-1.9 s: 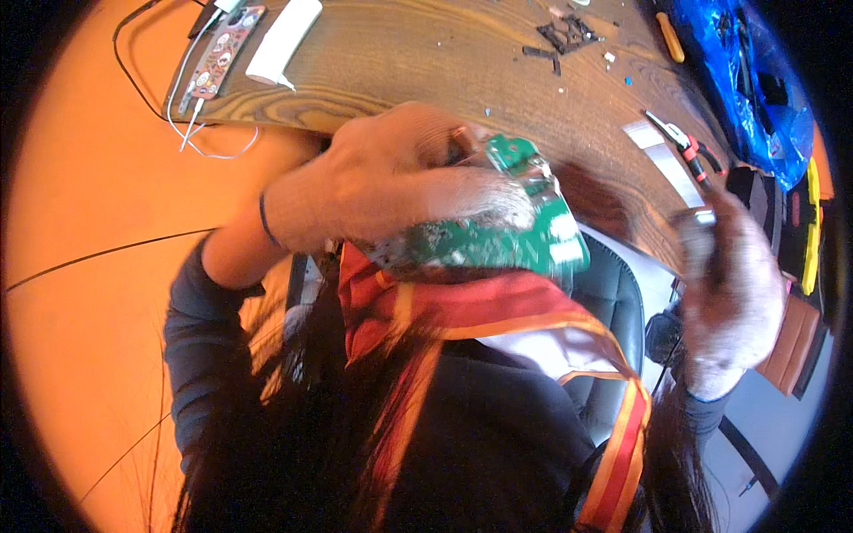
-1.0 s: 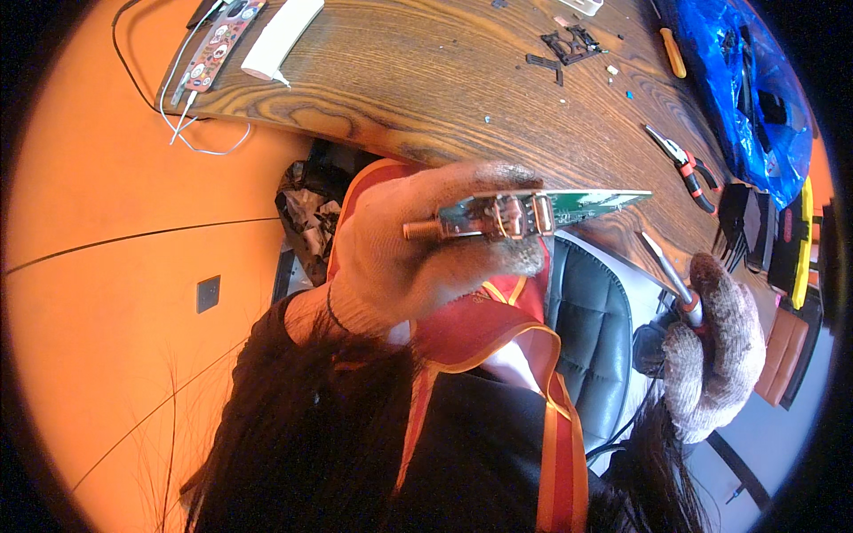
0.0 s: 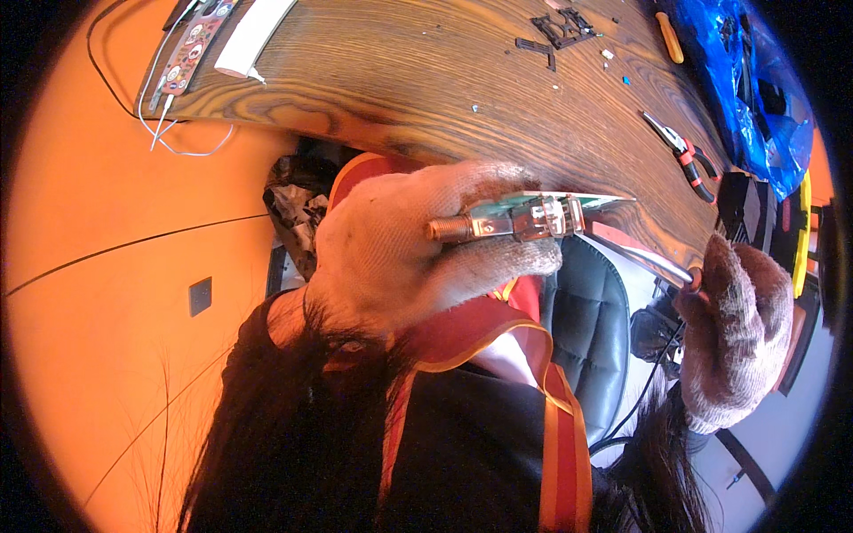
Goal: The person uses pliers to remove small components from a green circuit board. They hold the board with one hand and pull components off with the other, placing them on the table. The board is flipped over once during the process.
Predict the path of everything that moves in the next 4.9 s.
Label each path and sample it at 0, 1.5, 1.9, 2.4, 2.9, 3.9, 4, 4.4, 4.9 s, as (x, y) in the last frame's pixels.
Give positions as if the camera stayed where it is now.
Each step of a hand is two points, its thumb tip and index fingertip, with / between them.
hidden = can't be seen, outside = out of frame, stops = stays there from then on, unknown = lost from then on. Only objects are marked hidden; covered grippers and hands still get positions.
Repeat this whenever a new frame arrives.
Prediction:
green circuit board: (533, 211) (518, 228) (511, 259) (470, 300) (478, 324) (478, 275) (461, 254) (447, 164) (471, 177)
red-handled flathead screwdriver: (690, 280) (670, 271) (630, 277) (572, 297) (559, 332) (581, 300) (599, 281) (576, 248) (574, 260)
left hand: (538, 265)/(535, 201) (527, 269)/(492, 205) (487, 305)/(424, 257) (451, 310)/(467, 298) (445, 331)/(480, 331) (486, 308)/(498, 257) (484, 266)/(461, 224) (541, 91)/(503, 65) (504, 116)/(549, 72)
right hand: (679, 305)/(702, 244) (707, 311)/(696, 273) (685, 289)/(657, 241) (598, 297)/(583, 267) (568, 346)/(563, 323) (590, 322)/(590, 300) (602, 315)/(599, 277) (588, 260)/(562, 264) (587, 271)/(552, 292)

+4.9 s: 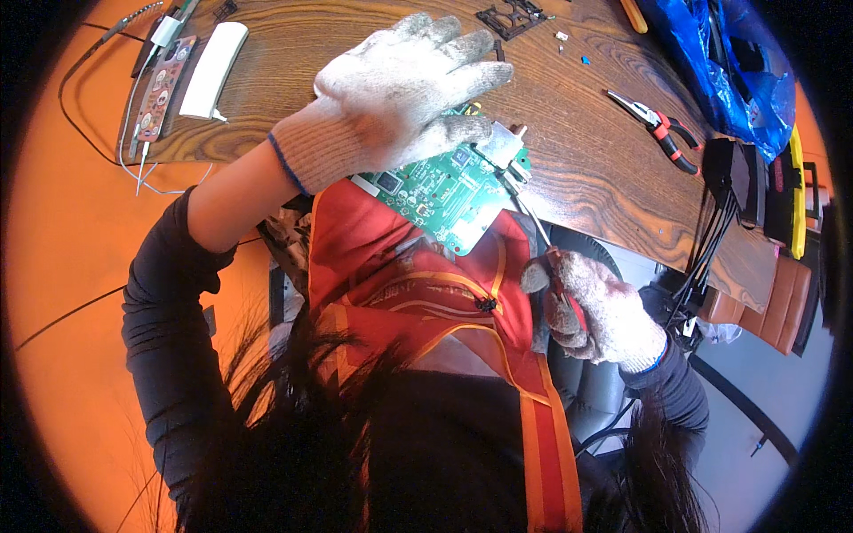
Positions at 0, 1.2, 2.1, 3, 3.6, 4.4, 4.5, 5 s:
green circuit board: (437, 184) (443, 188) (430, 166) (432, 176) stops
red-handled flathead screwdriver: (552, 253) (608, 278) (589, 193) (523, 212) (574, 243) (574, 249) (575, 240) (578, 216)
square metal shield cover: (498, 144) (499, 153) (482, 124) (493, 137) (490, 136) (489, 132) (489, 132) (482, 136)
left hand: (463, 117)/(502, 65) (453, 121)/(486, 93) (497, 96)/(501, 68) (481, 97)/(493, 79) (476, 97)/(486, 77) (467, 95)/(485, 71) (469, 96)/(483, 72) (466, 113)/(481, 81)
right hand: (565, 263)/(534, 287) (588, 282)/(601, 268) (607, 195)/(577, 198) (519, 283)/(527, 232) (574, 260)/(562, 221) (574, 271)/(570, 230) (581, 258)/(569, 230) (590, 232)/(575, 212)

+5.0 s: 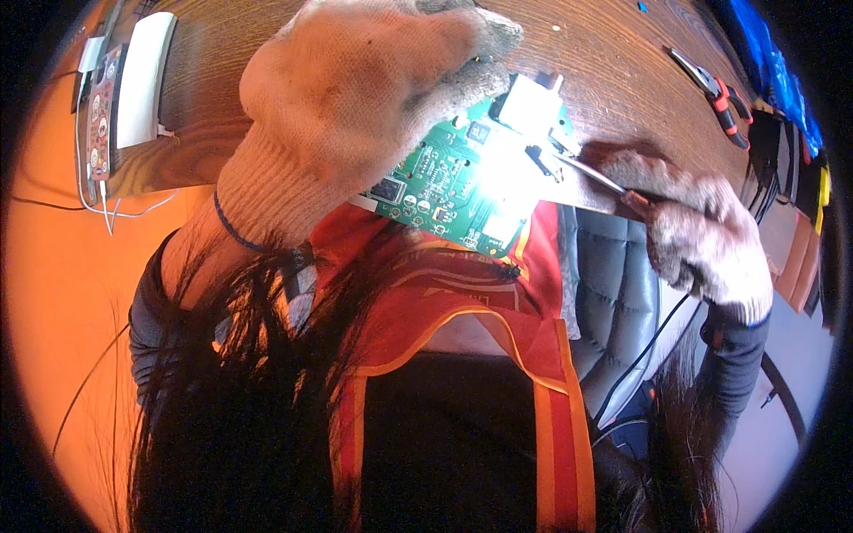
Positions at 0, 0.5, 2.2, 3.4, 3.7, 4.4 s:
green circuit board: (460, 173) (463, 178) (450, 153) (453, 141) (447, 137) (443, 134)
red-handled flathead screwdriver: (634, 200) (632, 193) (641, 212) (607, 175) (620, 180) (611, 155)
left hand: (502, 73)/(523, 29) (492, 82)/(524, 34) (480, 57)/(506, 18) (451, 183)/(434, 83) (448, 174)/(426, 76) (433, 173)/(423, 75)
right hand: (652, 228)/(627, 188) (653, 220)/(616, 178) (643, 242)/(648, 168) (630, 219)/(618, 159) (626, 206)/(607, 154) (631, 196)/(619, 149)

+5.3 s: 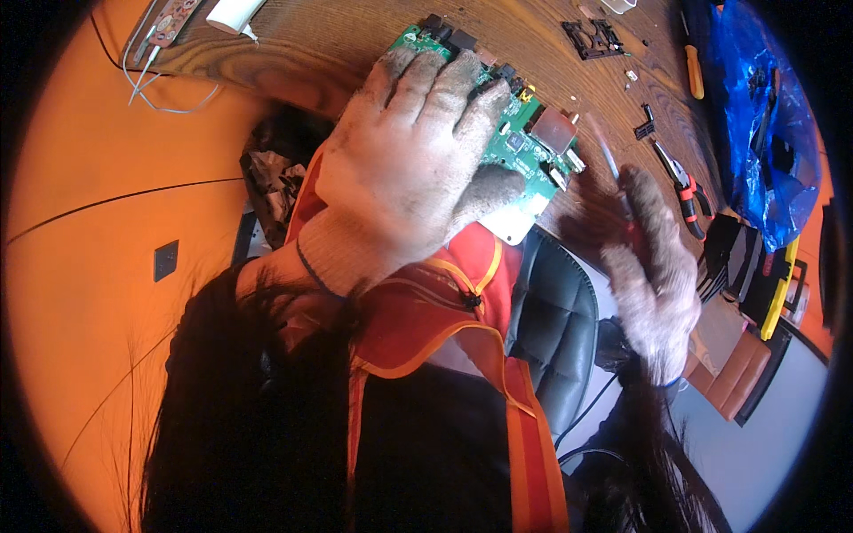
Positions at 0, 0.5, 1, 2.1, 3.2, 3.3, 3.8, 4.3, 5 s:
green circuit board: (496, 144) (505, 159) (505, 156) (483, 164) (466, 167) (464, 169) (480, 174) (480, 147) (487, 156)
red-handled flathead screwdriver: (624, 197) (567, 241) (569, 230) (650, 214) (627, 230) (628, 230) (687, 209) (634, 125) (651, 219)
square metal shield cover: (552, 129) (560, 139) (560, 132) (623, 113) (672, 93) stops
left hand: (497, 177)/(497, 89) (512, 209)/(502, 100) (511, 194)/(494, 97) (451, 163)/(491, 105) (418, 169)/(466, 127) (407, 197)/(462, 137) (451, 208)/(483, 91) (475, 183)/(484, 71) (456, 194)/(483, 77)
right hand: (612, 245)/(629, 177) (561, 300)/(586, 232) (560, 293)/(585, 223) (677, 230)/(649, 185) (624, 257)/(618, 207) (625, 264)/(621, 212) (660, 221)/(669, 207) (640, 146)/(651, 115) (637, 263)/(632, 211)

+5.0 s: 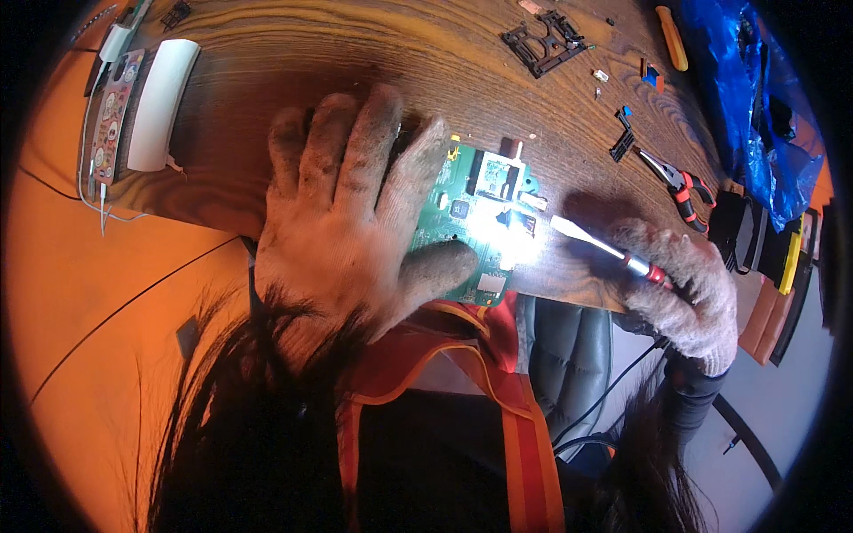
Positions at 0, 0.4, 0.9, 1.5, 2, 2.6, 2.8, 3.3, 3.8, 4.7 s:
green circuit board: (449, 220) (449, 223) (455, 228) (461, 239) (428, 226) (445, 221) (442, 219) (443, 216) (444, 221) (446, 225)
red-handled flathead screwdriver: (637, 265) (653, 241) (648, 248) (637, 176) (620, 156) stops
red and black needle-nose pliers: (676, 180) (676, 180) (676, 180) (676, 180) (669, 186) (689, 191) (731, 208) (750, 248) (709, 245) (600, 254)
left hand: (429, 259)/(423, 133) (426, 269)/(430, 132) (431, 295)/(427, 143) (412, 306)/(408, 165) (399, 290)/(407, 158) (424, 252)/(424, 126) (429, 256)/(423, 135) (431, 259)/(421, 139) (432, 260)/(432, 138) (423, 263)/(440, 129)
right hand: (626, 303)/(620, 239) (639, 262)/(647, 219) (631, 285)/(644, 242) (641, 216)/(645, 157) (692, 235)/(704, 208) (690, 223)/(693, 204) (705, 255)/(709, 223) (717, 341)/(723, 256) (663, 316)/(668, 268) (622, 296)/(646, 226)

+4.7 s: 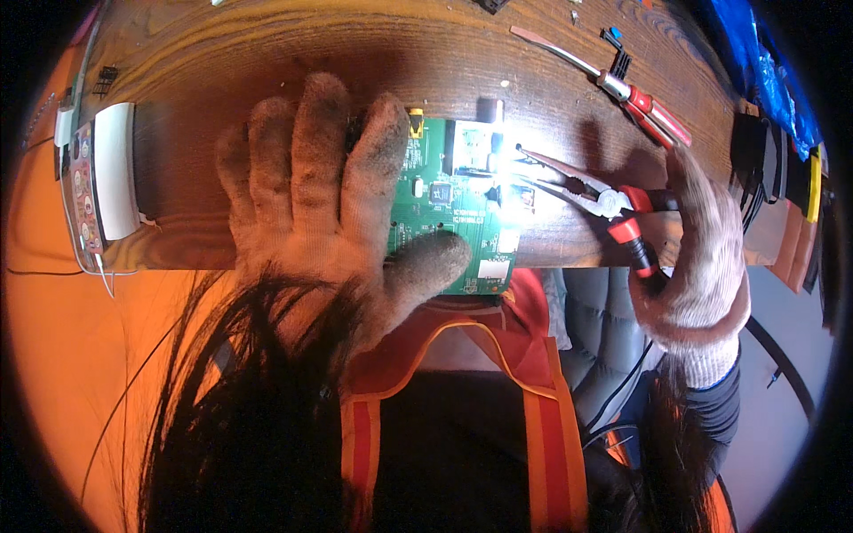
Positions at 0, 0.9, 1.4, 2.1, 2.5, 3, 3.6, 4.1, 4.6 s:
green circuit board: (429, 207) (434, 200) (435, 201) (425, 199) (418, 187) (416, 185) (422, 187) (421, 207) (411, 223)
red and black needle-nose pliers: (616, 204) (588, 260) (568, 267) (570, 254) (553, 277) (603, 179) (622, 149) (616, 166) (607, 192)
left hand: (419, 248)/(390, 104) (407, 230)/(374, 101) (428, 246)/(384, 108) (428, 225)/(390, 103) (425, 213)/(383, 100) (428, 210)/(389, 96) (424, 217)/(391, 101) (407, 249)/(390, 120) (388, 279)/(361, 139)
right hand: (647, 247)/(663, 167) (576, 365)/(581, 293) (599, 324)/(536, 319) (584, 358)/(561, 314) (587, 358)/(519, 335) (641, 250)/(654, 181) (675, 179)/(658, 112) (661, 169)/(638, 106) (640, 192)/(615, 130)

